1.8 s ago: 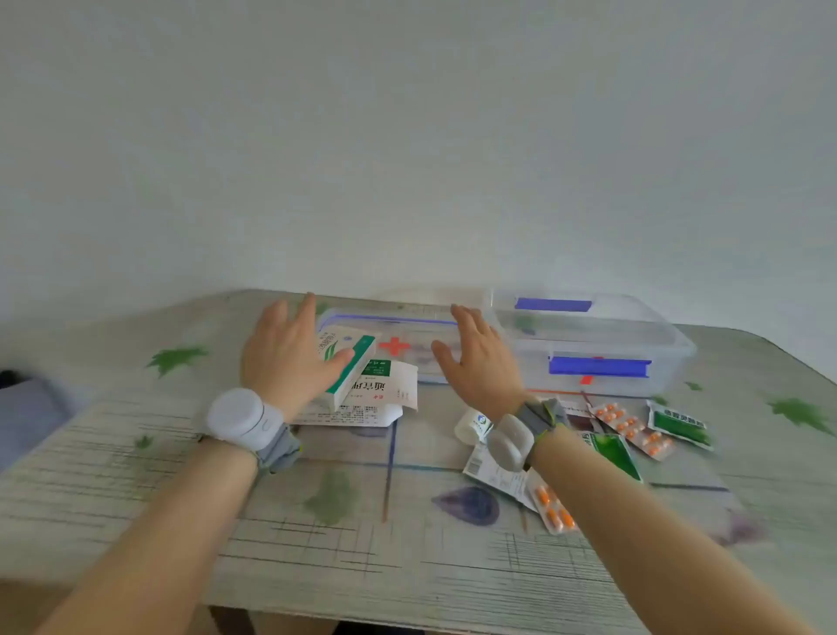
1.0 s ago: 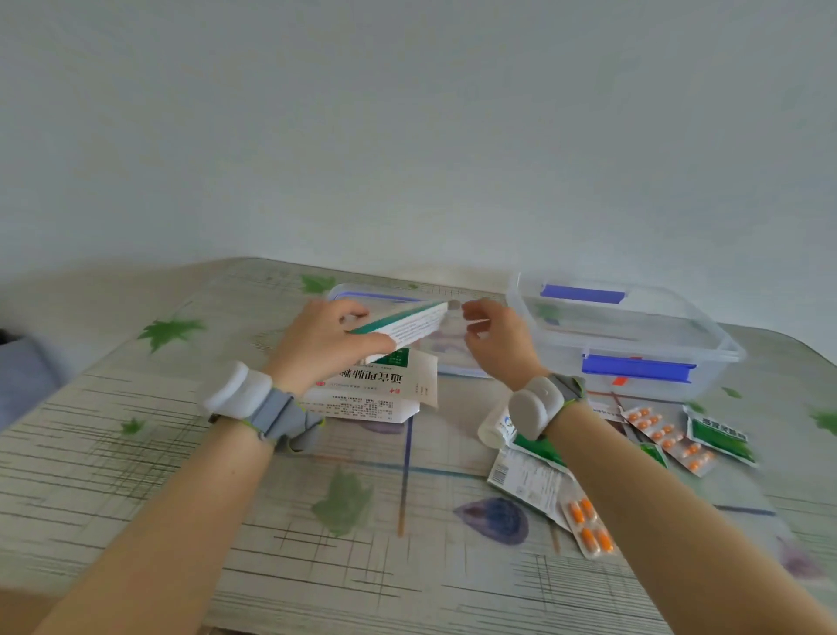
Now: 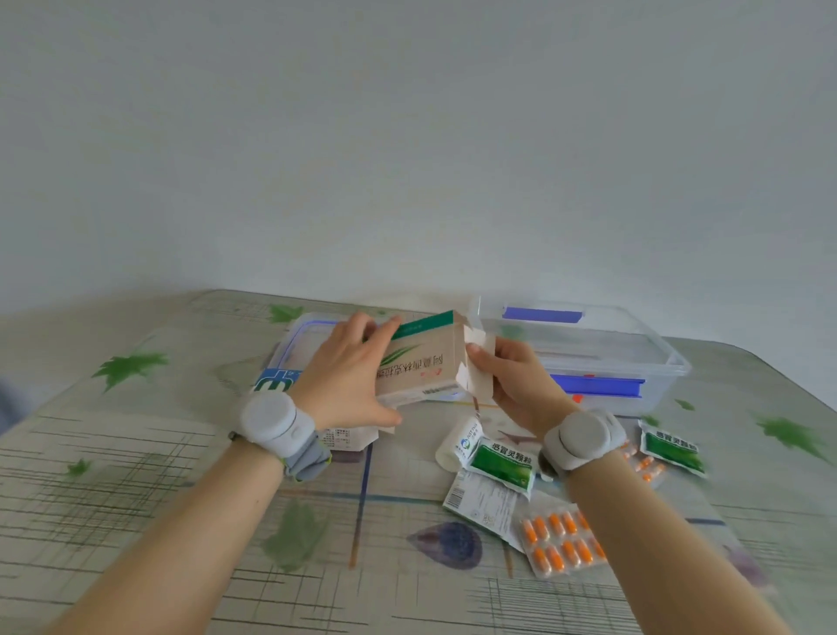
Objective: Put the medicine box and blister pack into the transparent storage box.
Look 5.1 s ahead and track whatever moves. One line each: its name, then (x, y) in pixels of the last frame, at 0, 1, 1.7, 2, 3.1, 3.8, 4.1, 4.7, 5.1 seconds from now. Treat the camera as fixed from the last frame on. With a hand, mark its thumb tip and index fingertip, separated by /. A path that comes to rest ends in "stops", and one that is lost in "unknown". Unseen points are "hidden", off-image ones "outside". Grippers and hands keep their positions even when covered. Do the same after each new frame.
white medicine box with teal stripe: (412, 359) (442, 383) (429, 354) (443, 365) (466, 398) (460, 389) (463, 373) (471, 365) (504, 374)
blister pack of orange capsules: (562, 541) (562, 541) (562, 541) (562, 541) (564, 549) (561, 361) (517, 353) hidden hidden
left hand: (405, 418)/(403, 311) (427, 432)/(439, 340) (427, 406)/(408, 318) (441, 418)/(417, 334) (485, 447)/(434, 377) (468, 438)/(429, 355) (473, 420)/(438, 340) (482, 409)/(447, 338) (510, 423)/(478, 344)
right hand: (468, 346)/(452, 347) (495, 354)/(488, 360) (491, 374)/(483, 362) (490, 386)/(497, 386) (586, 518)/(600, 509) (581, 352)/(584, 349) (530, 341)/(529, 344) (602, 393)/(602, 419) (637, 446)/(641, 445)

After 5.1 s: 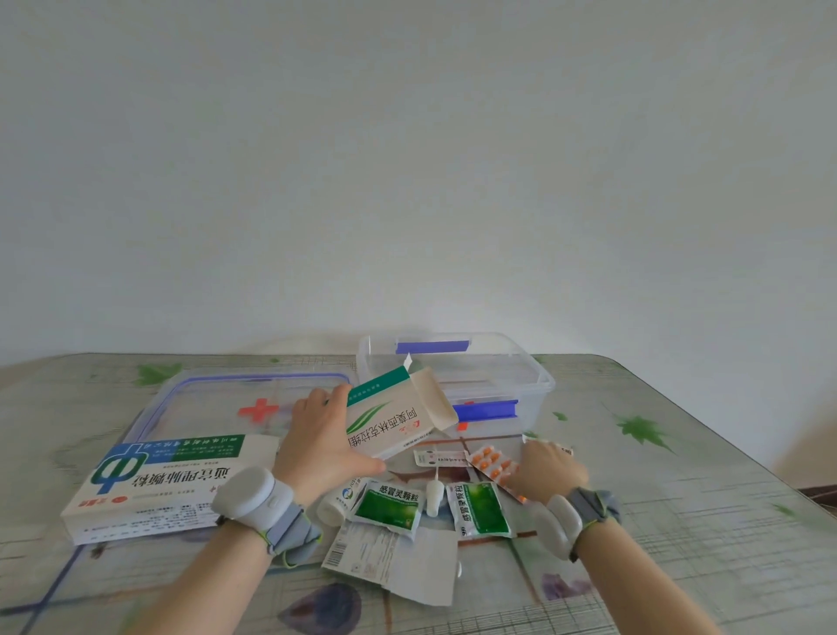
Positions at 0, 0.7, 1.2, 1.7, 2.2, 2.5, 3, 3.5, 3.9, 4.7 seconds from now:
white medicine box with teal stripe: (378, 415) (392, 426) (380, 423) (379, 418) (367, 417) (359, 416) (362, 410) (359, 413) (362, 432) (352, 413)
blister pack of orange capsules: (501, 470) (505, 477) (491, 392) (440, 404) (419, 404) hidden hidden hidden hidden hidden
left hand: (388, 464)/(356, 387) (406, 473)/(369, 388) (392, 474)/(358, 395) (391, 470)/(356, 385) (378, 469)/(347, 383) (370, 466)/(339, 380) (377, 460)/(342, 377) (371, 464)/(337, 372) (370, 487)/(348, 385) (364, 462)/(329, 376)
right hand: (515, 465)/(521, 462) (511, 475)/(518, 462) (506, 381)/(505, 371) (434, 387)/(442, 378) (442, 397)/(435, 383) (441, 451)/(419, 410) (426, 418)/(417, 408) (414, 420)/(415, 398) (414, 446)/(409, 370) (408, 413)/(425, 358)

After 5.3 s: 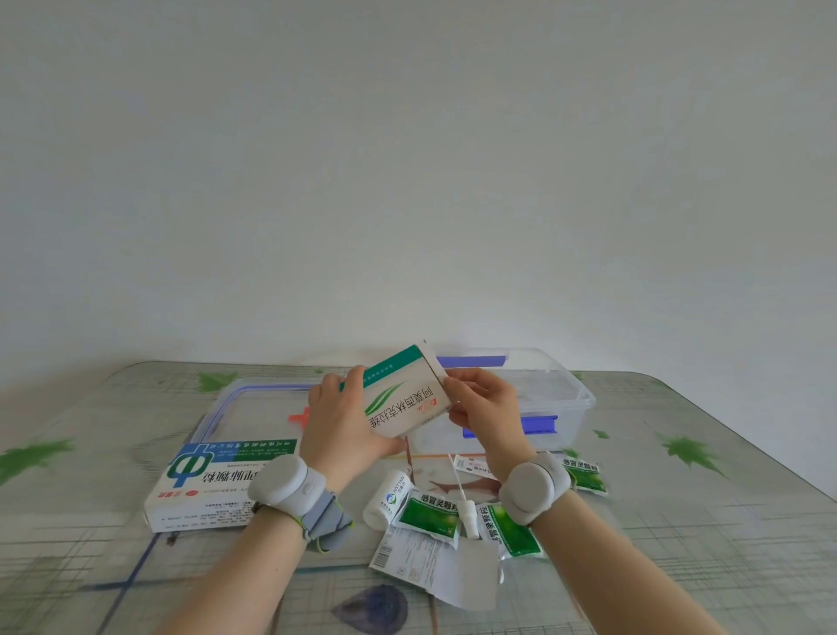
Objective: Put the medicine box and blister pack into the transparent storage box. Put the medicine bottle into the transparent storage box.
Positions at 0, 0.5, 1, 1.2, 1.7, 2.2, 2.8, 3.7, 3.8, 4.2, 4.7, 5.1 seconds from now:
white medicine box with teal stripe: (395, 395) (404, 397) (412, 375) (422, 389) (446, 340) (454, 356) (421, 393) (420, 406) stops
small white medicine bottle: (387, 500) (387, 500) (387, 500) (387, 500) (387, 500) (387, 500) (387, 500) (387, 500) (387, 500) (387, 500) (386, 482) (373, 452)
white spray nozzle with tube: (468, 516) (468, 516) (468, 516) (468, 516) (468, 516) (468, 516) (468, 516) (468, 516) (468, 516) (468, 516) (474, 498) (472, 430)
left hand: (407, 440)/(367, 366) (415, 444)/(379, 367) (433, 418)/(385, 362) (428, 397)/(405, 375) (412, 338)/(415, 346) (406, 363)/(393, 366) (395, 371)/(386, 371) (392, 362)/(379, 372) (389, 369)/(376, 378) (396, 438)/(381, 443) (394, 486)/(380, 484) (375, 480)/(368, 445)
right hand: (446, 380)/(441, 380) (447, 380)/(443, 387) (437, 381)/(434, 399) (453, 374)/(447, 391) (472, 323)/(472, 320) (473, 339)/(471, 340) (438, 378)/(440, 381) (466, 369)/(462, 373) (469, 364)/(464, 370) (455, 436)/(469, 453) (467, 486)/(475, 488) (474, 430)/(461, 424)

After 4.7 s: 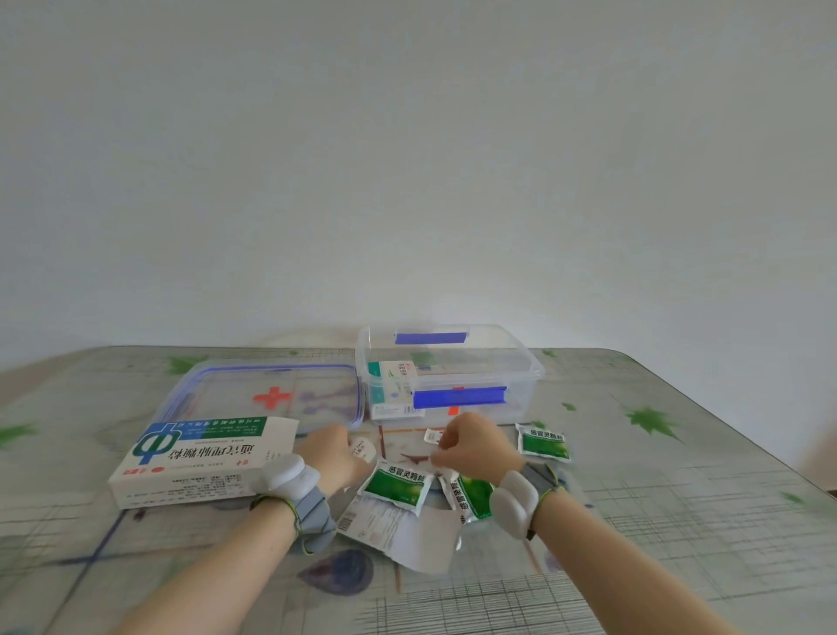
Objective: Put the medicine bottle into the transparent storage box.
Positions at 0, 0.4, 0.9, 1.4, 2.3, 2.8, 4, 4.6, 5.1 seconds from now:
small white medicine bottle: (358, 456) (345, 428) (350, 428) (372, 425) (373, 427) (385, 428) (382, 423) (400, 359) (428, 343)
white spray nozzle with tube: (445, 469) (441, 404) (431, 411) (414, 420) (415, 423) (422, 425) (418, 422) (424, 323) (440, 311)
left hand: (364, 459)/(351, 457) (345, 453)/(338, 420) (350, 451)/(350, 422) (364, 445)/(381, 417) (365, 445)/(385, 407) (374, 443)/(399, 406) (377, 439)/(386, 399) (404, 375)/(394, 367) (376, 340)/(374, 345)
right hand: (435, 456)/(442, 458) (440, 402)/(428, 396) (424, 409)/(414, 397) (410, 428)/(407, 409) (418, 422)/(419, 406) (419, 406)/(435, 446) (412, 408)/(431, 435) (410, 350)/(405, 354) (430, 326)/(429, 335)

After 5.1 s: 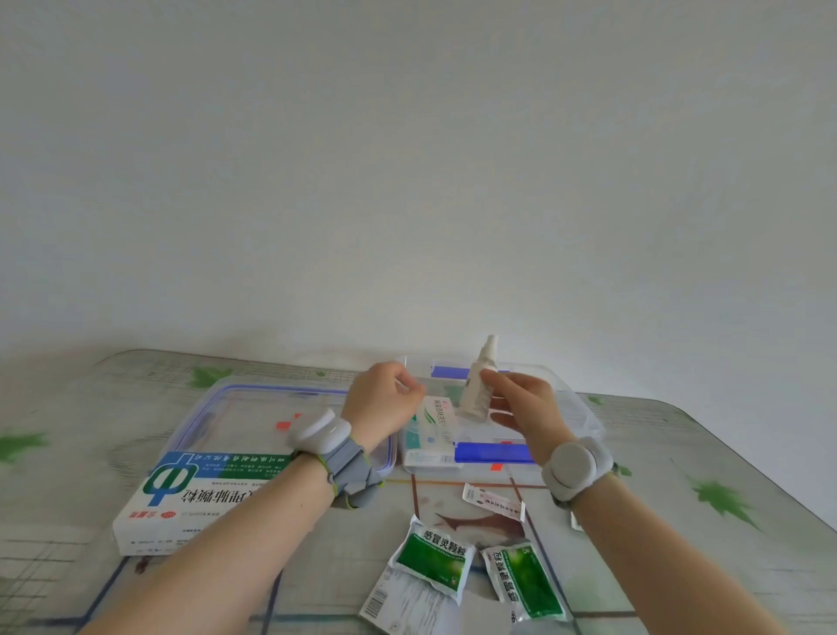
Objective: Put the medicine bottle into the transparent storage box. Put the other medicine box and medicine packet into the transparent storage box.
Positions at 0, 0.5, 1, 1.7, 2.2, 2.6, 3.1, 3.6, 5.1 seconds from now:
small white medicine bottle: (479, 390) (472, 413) (471, 428) (468, 419) hidden hidden hidden hidden hidden
white spray nozzle with tube: (489, 350) (464, 391) (458, 409) hidden hidden hidden hidden hidden hidden
large blue, green and white medicine box: (212, 498) (212, 498) (212, 498) (212, 498) (212, 498) (209, 507) (275, 417) (341, 419) (360, 470)
left hand: (421, 382)/(417, 387) (397, 390)/(393, 394) (398, 391)/(394, 392) (367, 384)/(355, 379) (209, 442)/(202, 438) (181, 483)/(172, 493) (198, 410)/(202, 394) (280, 415)/(264, 397) (355, 529)/(351, 424)
right hand: (482, 371)/(479, 380) (462, 408)/(479, 401) (462, 418)/(472, 421) (484, 387)/(481, 392) (376, 413)/(375, 439) (300, 496)/(314, 504) (369, 408)/(366, 409) (422, 425)/(431, 402) (423, 434)/(416, 412)

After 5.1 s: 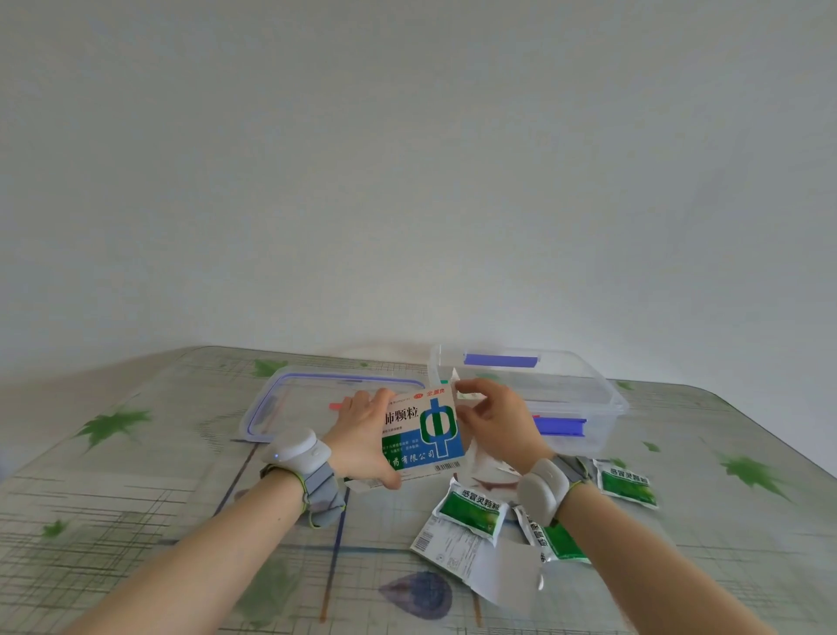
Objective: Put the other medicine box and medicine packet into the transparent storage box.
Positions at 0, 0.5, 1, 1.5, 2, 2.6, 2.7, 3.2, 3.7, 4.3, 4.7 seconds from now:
large blue, green and white medicine box: (405, 435) (410, 452) (395, 417) (420, 429) (390, 423) (405, 430) (412, 428) (448, 424) (469, 417) (470, 410) (492, 401)
green medicine packet: (471, 512) (471, 512) (471, 512) (471, 512) (468, 511) (517, 468) (540, 465) (592, 480) (551, 513) (573, 500) (628, 456)
green medicine packet: (556, 539) (556, 539) (556, 539) (556, 539) (556, 539) (556, 539) (556, 539) (556, 539) (556, 539) (568, 511) (628, 464)
left hand: (404, 480)/(397, 396) (403, 494)/(407, 409) (398, 456)/(377, 383) (424, 471)/(403, 398) (395, 468)/(371, 403) (407, 474)/(379, 406) (415, 472)/(385, 405) (453, 465)/(423, 398) (475, 462)/(440, 392) (476, 456)/(444, 384) (500, 443)/(469, 371)
right hand: (459, 403)/(452, 385) (460, 409)/(459, 409) (459, 428)/(450, 413) (473, 441)/(485, 445) (469, 504)/(469, 486) (519, 471)/(513, 478) (540, 467)/(537, 477) (619, 500)/(592, 484) (562, 530)/(553, 514) (584, 510)/(573, 504) (650, 466)/(626, 451)

